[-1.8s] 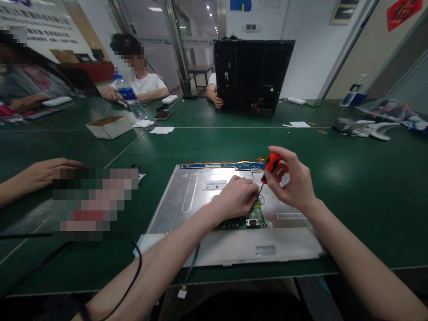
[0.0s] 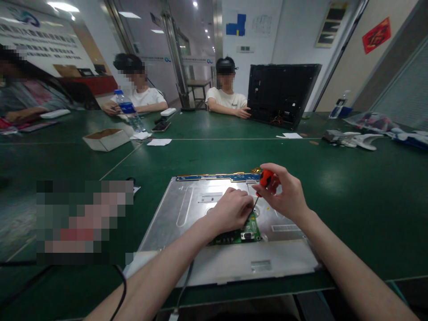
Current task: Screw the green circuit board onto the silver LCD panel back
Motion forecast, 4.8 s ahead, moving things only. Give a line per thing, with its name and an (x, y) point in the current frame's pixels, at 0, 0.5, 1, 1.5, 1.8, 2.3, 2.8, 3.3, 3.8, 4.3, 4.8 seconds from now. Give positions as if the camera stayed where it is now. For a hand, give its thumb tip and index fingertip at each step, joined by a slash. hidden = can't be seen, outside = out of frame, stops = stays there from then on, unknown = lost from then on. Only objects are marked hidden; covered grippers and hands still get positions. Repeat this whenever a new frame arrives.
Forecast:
right hand: (256, 185)/(260, 170) (255, 185)/(259, 170) (258, 186)/(264, 168) (263, 183)/(259, 164) (261, 183)/(260, 168) (261, 184)/(262, 169) (260, 183)/(263, 171) (262, 184)/(258, 166) (258, 184)/(260, 171) (260, 185)/(264, 173) (265, 181)/(261, 167)

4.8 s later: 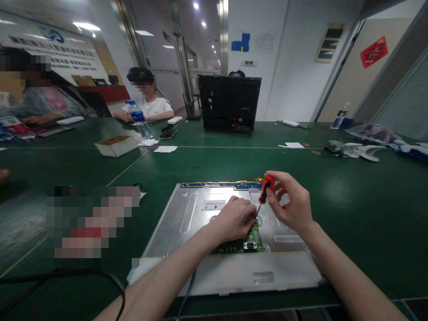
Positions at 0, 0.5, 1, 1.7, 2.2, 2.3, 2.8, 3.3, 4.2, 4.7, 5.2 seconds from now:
left hand: (252, 220)/(252, 223) (253, 220)/(252, 222) (252, 220)/(252, 223) (252, 220)/(251, 222) (252, 220)/(251, 223) (252, 220)/(251, 223) (253, 221)/(251, 223) (251, 218)/(252, 219) (255, 222)/(244, 226) (242, 212)/(244, 211) (251, 220)/(252, 220)
right hand: (268, 190)/(265, 177) (264, 192)/(269, 179) (261, 194)/(266, 180) (262, 192)/(264, 178) (260, 194)/(265, 178) (260, 193)/(268, 178) (264, 191)/(263, 176) (262, 192)/(265, 176) stops

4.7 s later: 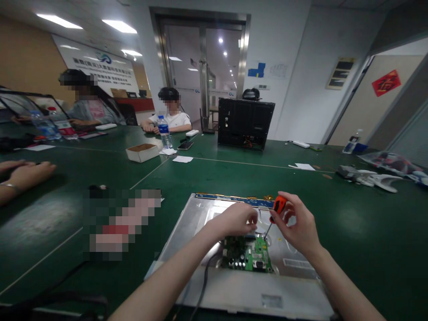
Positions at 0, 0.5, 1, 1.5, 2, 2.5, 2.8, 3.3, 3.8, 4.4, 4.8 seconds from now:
left hand: (252, 228)/(254, 227) (260, 237)/(261, 238) stops

